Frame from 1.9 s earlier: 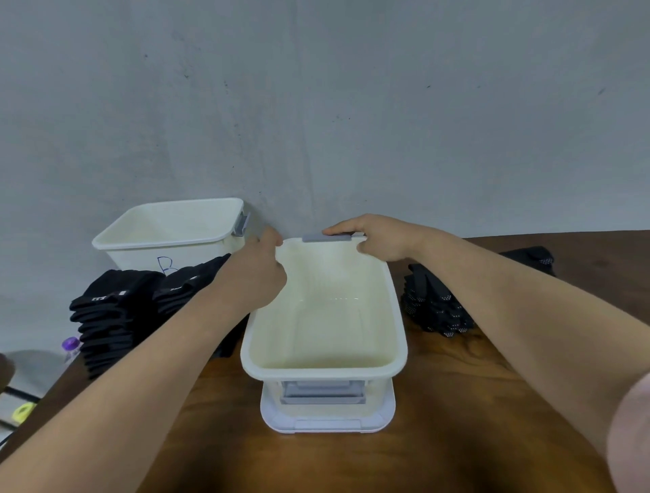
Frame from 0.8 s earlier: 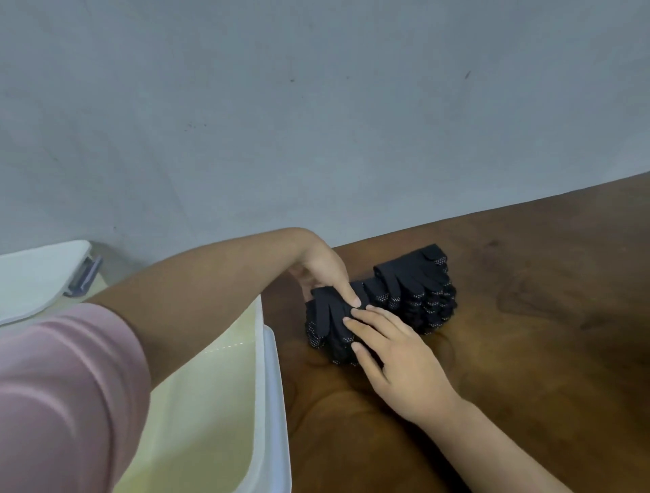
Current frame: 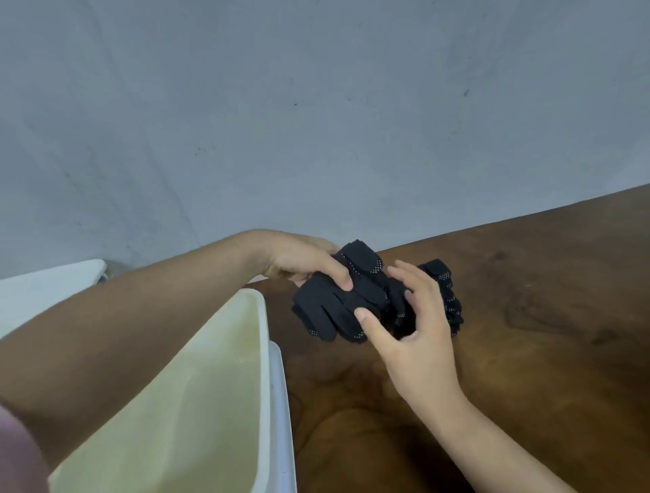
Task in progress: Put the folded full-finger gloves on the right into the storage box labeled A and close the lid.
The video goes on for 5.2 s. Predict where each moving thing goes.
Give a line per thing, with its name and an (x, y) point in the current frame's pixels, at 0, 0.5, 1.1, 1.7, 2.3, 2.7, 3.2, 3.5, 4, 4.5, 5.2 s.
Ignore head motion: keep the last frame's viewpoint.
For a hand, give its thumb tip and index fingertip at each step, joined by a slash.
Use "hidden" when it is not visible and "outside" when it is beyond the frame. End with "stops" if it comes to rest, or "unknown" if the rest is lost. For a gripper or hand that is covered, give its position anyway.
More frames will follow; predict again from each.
stack of black full-finger gloves: (350, 295) (221, 273) (182, 373) (212, 401) (196, 408) (200, 396) (196, 382) stops
stack of black full-finger gloves: (440, 295) (440, 295) (440, 295) (440, 295) (440, 295) (440, 295) (440, 295) (440, 295) (440, 295) (423, 304) (420, 275)
left hand: (347, 289)/(355, 285) (220, 263)/(238, 256) (131, 373)/(148, 332) (147, 397)/(155, 371) (122, 385)/(136, 330) (108, 392)/(125, 325) (131, 370)/(144, 315) (242, 313)/(256, 289) (409, 260)/(386, 264) (424, 300)/(416, 309) (425, 265)/(411, 254)
right hand: (359, 311)/(386, 269) (241, 260)/(243, 258) (169, 352)/(177, 335) (189, 392)/(182, 374) (201, 449)/(193, 390) (212, 412)/(188, 372) (180, 372)/(195, 346) (319, 285)/(312, 293) (430, 310)/(418, 297) (441, 319)/(426, 314) (436, 272)/(467, 256)

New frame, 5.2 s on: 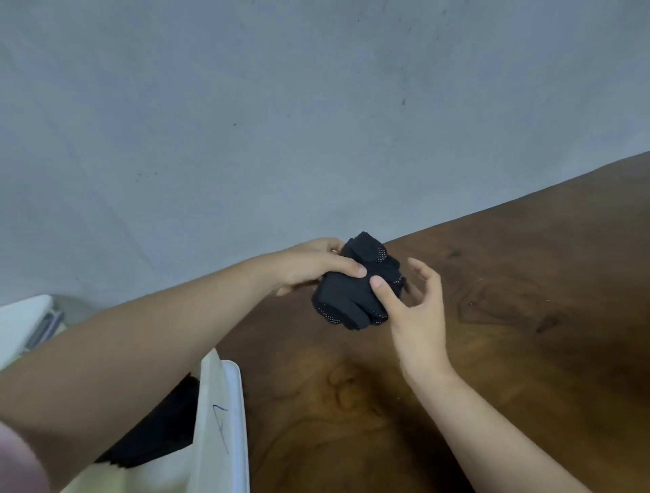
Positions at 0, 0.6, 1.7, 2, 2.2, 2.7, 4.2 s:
white storage box labeled A: (168, 447) (168, 447) (168, 447) (168, 447) (168, 447) (168, 447) (229, 301)
stack of black full-finger gloves: (357, 284) (87, 338) outside outside outside outside (158, 309)
left hand: (364, 273)/(356, 262) (111, 303)/(125, 297) (33, 421)/(47, 393) (50, 427)/(59, 395) (49, 430)/(57, 395) (41, 430)/(58, 397) (118, 366)/(124, 344)
right hand: (371, 279)/(404, 260) (102, 274)/(97, 292) outside/(111, 488) outside/(123, 490) outside/(122, 466) outside/(90, 476) (239, 297)/(250, 293)

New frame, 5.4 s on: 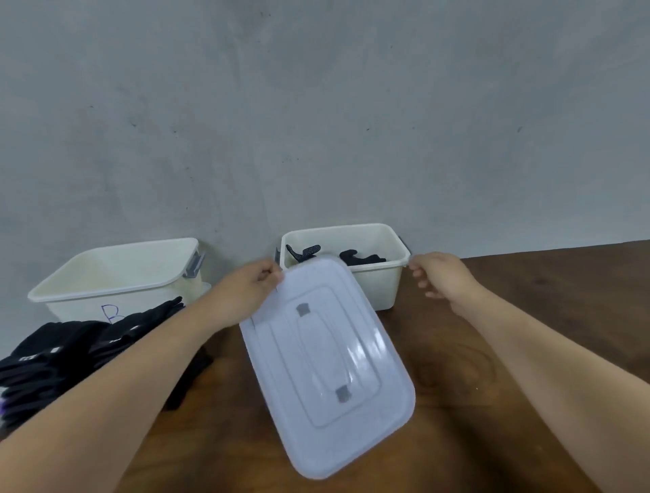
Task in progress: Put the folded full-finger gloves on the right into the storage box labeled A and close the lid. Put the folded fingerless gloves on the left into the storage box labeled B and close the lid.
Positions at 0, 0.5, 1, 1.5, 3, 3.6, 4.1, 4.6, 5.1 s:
white storage box labeled A: (345, 264) (345, 264) (345, 264) (345, 264) (350, 279) (386, 274) (395, 272) stops
white box lid with gray handle: (325, 358) (345, 173) (326, 197) (337, 233) (348, 247) (385, 245) (390, 241) stops
white storage box labeled B: (122, 285) (122, 285) (122, 285) (122, 285) (122, 285) (122, 285) (122, 285) (122, 285) (139, 281)
white box lid: (203, 295) (203, 295) (203, 295) (203, 295) (203, 295) (203, 295) (203, 295) (203, 295) (217, 312)
left hand: (280, 270)/(276, 286) (249, 180)/(264, 162) (262, 210)/(275, 191) (262, 254)/(284, 247) (291, 243)/(289, 234) (326, 240)/(327, 235) (293, 241)/(293, 236) (128, 267)/(134, 263) (69, 286)/(61, 290)
right hand: (410, 260)/(410, 271) (391, 168)/(380, 154) (360, 189)/(350, 188) (360, 252)/(358, 240) (395, 235)/(399, 241) (370, 240)/(375, 232) (331, 234)/(328, 236) (220, 266)/(214, 267) (187, 263)/(191, 276)

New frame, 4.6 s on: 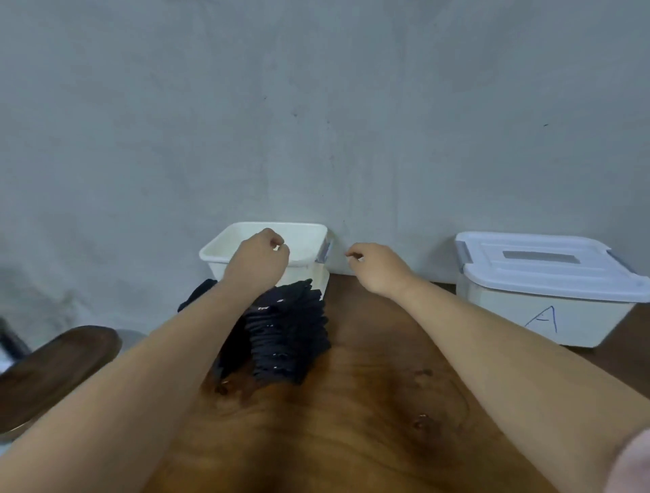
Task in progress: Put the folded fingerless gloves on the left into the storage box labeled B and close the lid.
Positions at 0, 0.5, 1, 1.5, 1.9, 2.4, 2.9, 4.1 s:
white storage box labeled B: (279, 256) (279, 258) (341, 274) (406, 303) (433, 356) (436, 346) (419, 357) (420, 364)
white box lid: (324, 282) (337, 301) (352, 323) (374, 344) (485, 428) (431, 432) (415, 449) (415, 452)
left hand: (280, 245)/(283, 241) (226, 252)/(219, 254) (293, 258)/(286, 257) (338, 267)/(355, 245) (361, 284)/(399, 267) (372, 276)/(382, 255) (358, 281)/(382, 262) (273, 347)/(282, 330)
right hand: (353, 258)/(345, 257) (322, 249)/(321, 261) (395, 260)/(394, 268) (434, 295)/(417, 296) (488, 292)/(474, 278) (481, 290)/(454, 266) (477, 315)/(446, 287) (286, 322)/(308, 307)

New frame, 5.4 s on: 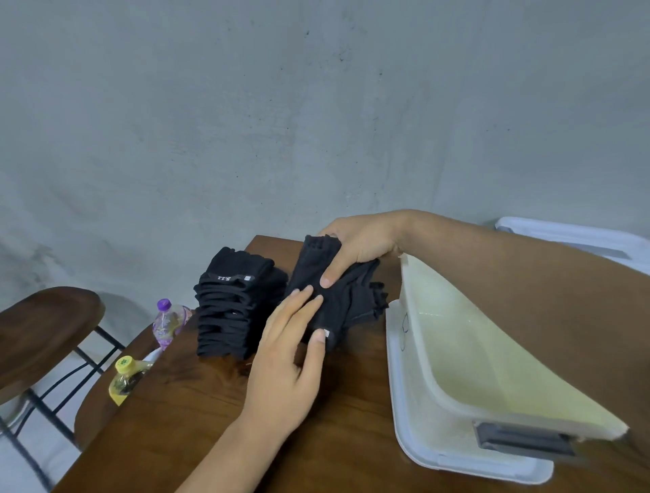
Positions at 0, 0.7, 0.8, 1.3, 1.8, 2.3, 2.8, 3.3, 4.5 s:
stack of black fingerless gloves: (333, 293) (540, 202) (586, 197) outside (595, 216) (591, 268) (539, 312) (479, 340) (457, 333)
left hand: (320, 328)/(319, 295) (454, 195)/(452, 187) (502, 194)/(456, 193) (598, 249)/(517, 149) (515, 246)/(496, 215) (515, 269)/(493, 211) (484, 300)/(462, 248) (440, 257)/(436, 237) (410, 282)/(431, 244)
right hand: (325, 283)/(315, 272) (490, 195)/(472, 168) (526, 192)/(507, 162) (589, 205)/(562, 167) (551, 207)/(536, 175) (563, 263)/(516, 162) (489, 286)/(484, 273) (450, 320)/(428, 305) (429, 351)/(424, 299)

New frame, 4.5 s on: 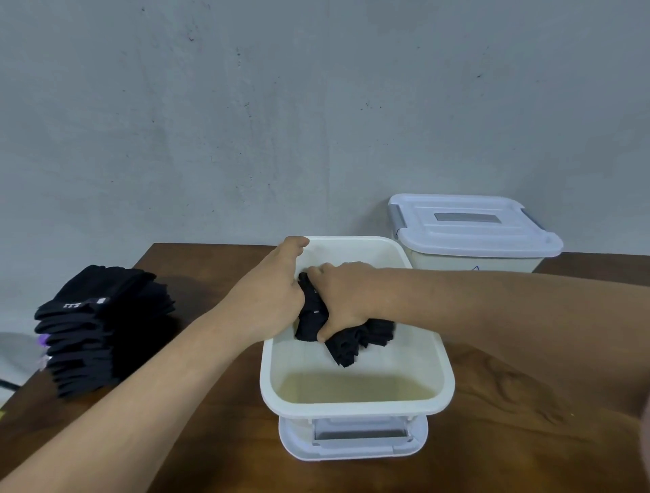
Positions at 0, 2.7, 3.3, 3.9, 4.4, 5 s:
stack of black fingerless gloves: (340, 320) (328, 305) stops
stack of black fingerless gloves: (100, 325) (115, 350) (273, 246) (360, 348) (361, 354) (354, 360)
left hand: (284, 277)/(305, 234) (60, 366)/(77, 358) (228, 249)/(236, 203) (309, 306)/(321, 308) (319, 349)/(323, 348) (312, 328)/(322, 333)
right hand: (319, 342)/(318, 289) (105, 354)/(109, 348) (263, 233)/(259, 227) (340, 336)/(327, 325) (355, 329)/(328, 309) (376, 371)/(342, 339)

